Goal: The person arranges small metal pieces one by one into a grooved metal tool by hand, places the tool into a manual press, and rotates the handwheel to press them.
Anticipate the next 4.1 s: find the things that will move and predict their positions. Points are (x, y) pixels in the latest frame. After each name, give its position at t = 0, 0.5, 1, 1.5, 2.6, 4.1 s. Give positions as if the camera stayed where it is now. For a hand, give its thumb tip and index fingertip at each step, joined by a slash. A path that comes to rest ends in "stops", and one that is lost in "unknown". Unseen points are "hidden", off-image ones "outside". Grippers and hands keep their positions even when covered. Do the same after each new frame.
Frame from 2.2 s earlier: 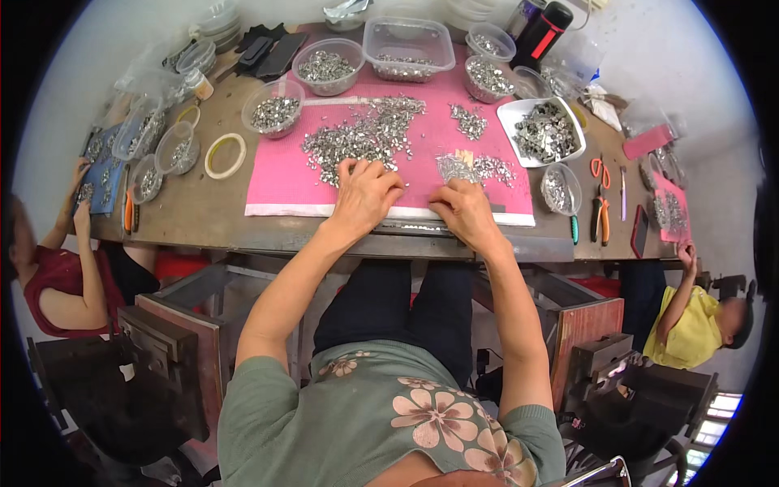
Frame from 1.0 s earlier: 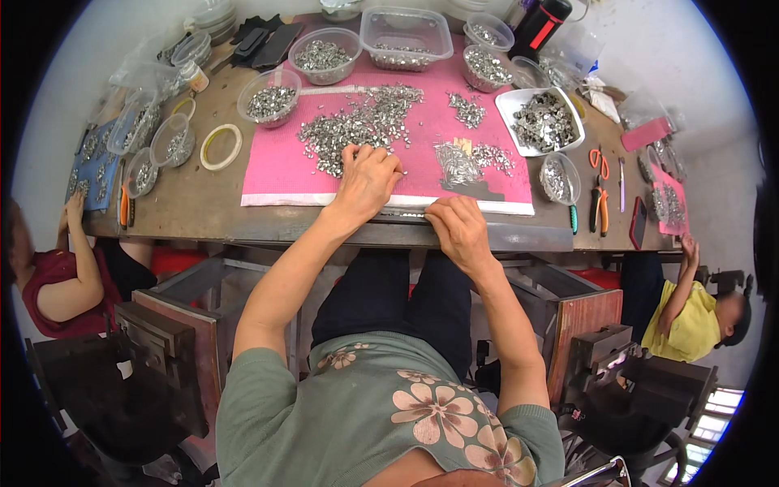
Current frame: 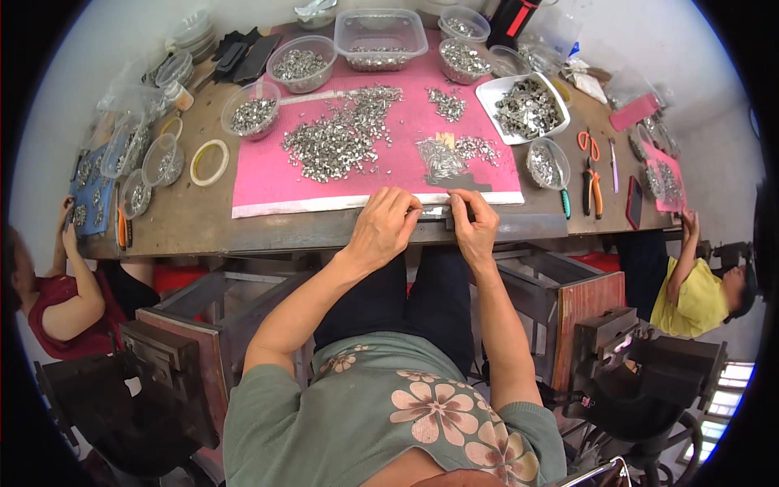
hinged grooved metal tool: (424, 217) (433, 213) (405, 200) (445, 229) (602, 338) hidden
left hand: (415, 214)/(414, 208) (416, 212)/(414, 209) (393, 214)/(397, 191) (404, 223)/(412, 204) (600, 346)/(616, 322) unknown
right hand: (454, 195)/(452, 191) (455, 199)/(454, 195) (432, 206)/(437, 191) (482, 270)/(501, 243) outside unknown

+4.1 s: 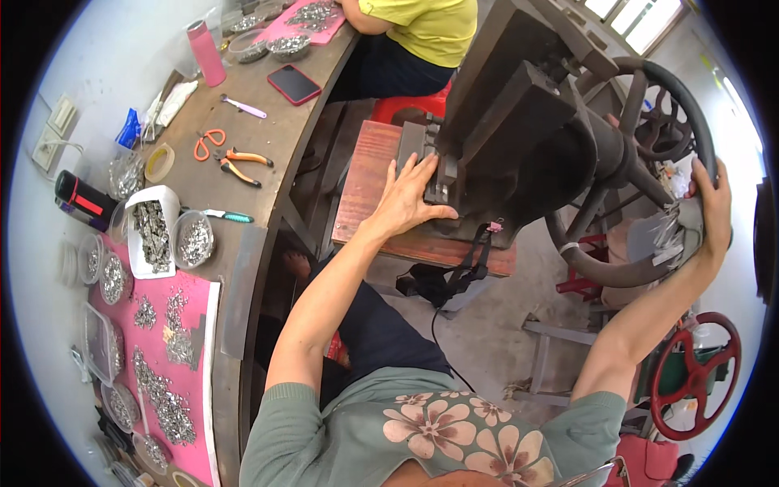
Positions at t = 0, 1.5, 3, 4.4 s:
hinged grooved metal tool: hidden (403, 209) (210, 402) (210, 402)
right hand: (695, 169)/(695, 170) (531, 216)/(533, 183) (233, 359)/(210, 346) (200, 300)/(181, 285)

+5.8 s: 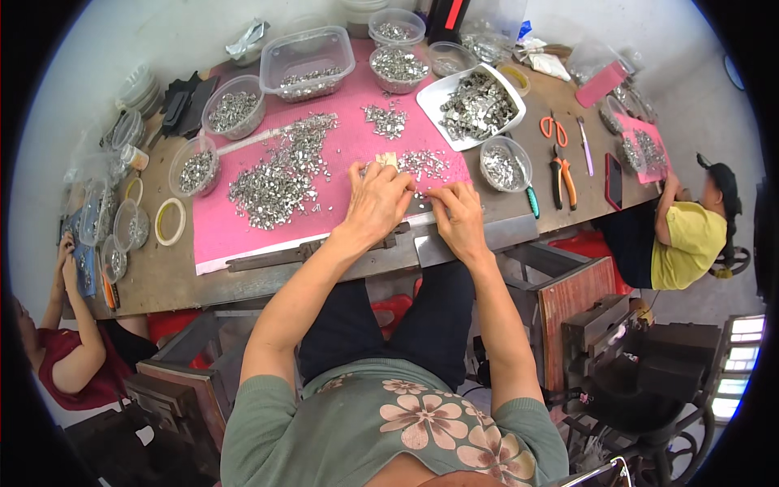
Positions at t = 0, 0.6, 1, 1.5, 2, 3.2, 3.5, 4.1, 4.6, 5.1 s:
hinged grooved metal tool: (347, 246) (347, 246) (351, 244) (358, 242) (361, 241) (345, 243) (338, 244) (334, 247) stops
left hand: (408, 193)/(409, 188) (404, 193)/(404, 187) (364, 236)/(362, 232) (368, 239)/(367, 232) (346, 237)/(342, 226) (318, 249)/(307, 235) (305, 212)/(301, 208) (328, 243)/(323, 238) (301, 232)/(299, 228) (303, 217)/(298, 216)
right hand: (432, 201)/(431, 193) (430, 197)/(434, 194) (400, 223)/(402, 219) (411, 223)/(410, 215) (430, 202)/(432, 199) (368, 229)/(367, 221) (345, 203)/(346, 198) (349, 236)/(349, 230) (342, 229)/(338, 225) (320, 209)/(320, 205)

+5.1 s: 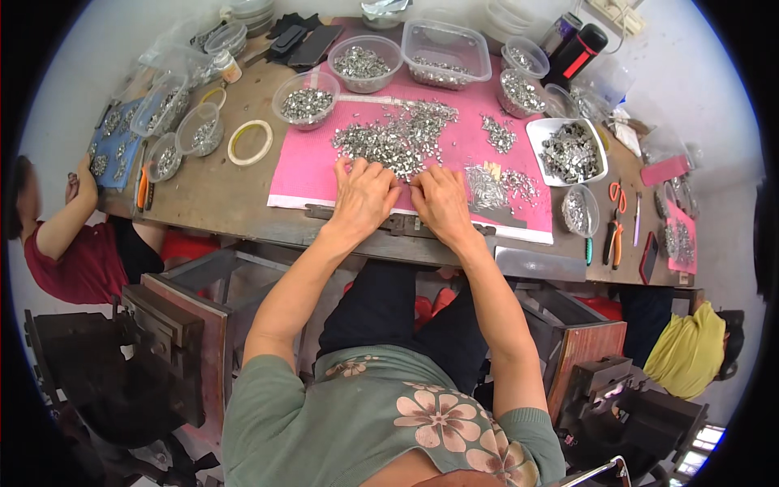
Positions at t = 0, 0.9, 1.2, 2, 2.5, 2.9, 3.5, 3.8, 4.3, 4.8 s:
left hand: (397, 190)/(393, 186) (400, 200)/(399, 197) (425, 225)/(427, 218) (391, 203)/(394, 196) (404, 183)/(400, 180) (397, 187)/(394, 185) (393, 189)/(392, 186) (395, 189)/(393, 186) (429, 224)/(431, 217) (426, 222)/(432, 216)
right hand: (414, 188)/(416, 185) (444, 200)/(444, 197) (446, 201)/(447, 197) (444, 237)/(443, 226) (426, 189)/(425, 183) (419, 185)/(420, 181) (426, 186)/(428, 184) (416, 187)/(416, 184) (455, 222)/(459, 217) (450, 229)/(452, 221)

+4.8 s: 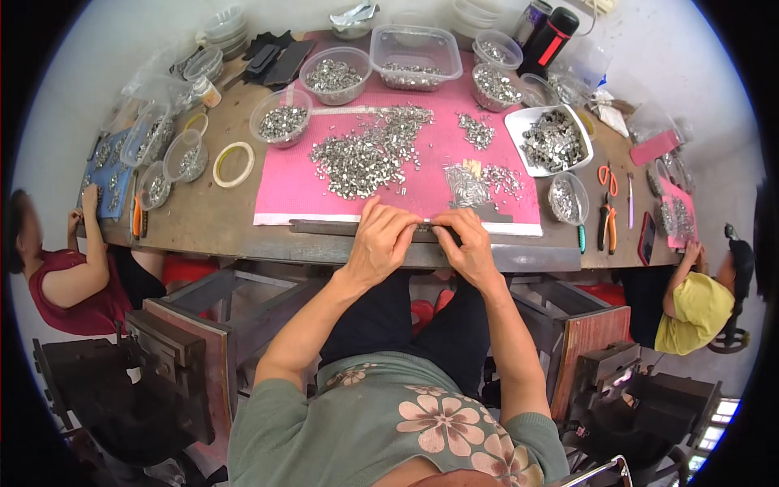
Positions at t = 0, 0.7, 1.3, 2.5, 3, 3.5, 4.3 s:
left hand: (410, 227)/(415, 220) (383, 223)/(387, 216) (383, 223)/(387, 217) (382, 221)/(386, 213) (418, 231)/(421, 221) (423, 236)/(430, 229) (419, 229)/(419, 216)
right hand: (435, 231)/(436, 223) (404, 183)/(403, 180) (407, 184)/(412, 182) (440, 233)/(441, 227) (592, 192)/(597, 182) (707, 354)/(718, 342) (569, 203)/(570, 196)

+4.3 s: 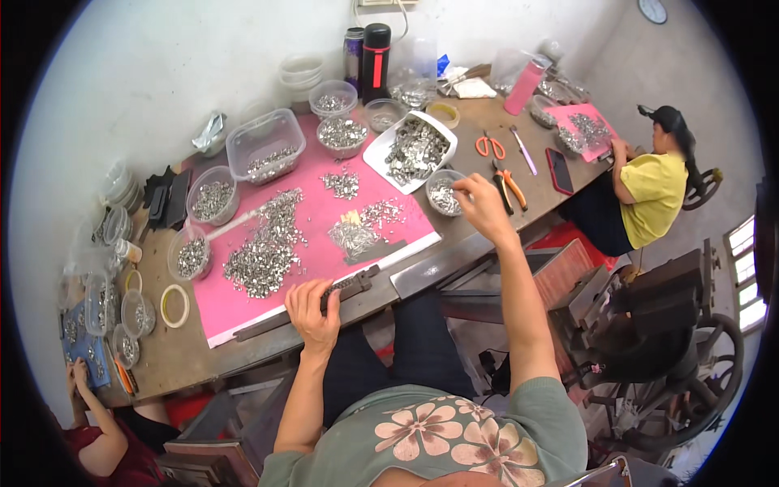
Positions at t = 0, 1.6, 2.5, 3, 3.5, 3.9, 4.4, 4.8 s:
right hand: (456, 194)/(455, 187) (413, 243)/(415, 239) (365, 279)/(366, 275) (364, 278)/(365, 274) (366, 275)/(366, 269) (368, 276)/(365, 270) (329, 255)/(326, 252) (314, 254)/(317, 250)

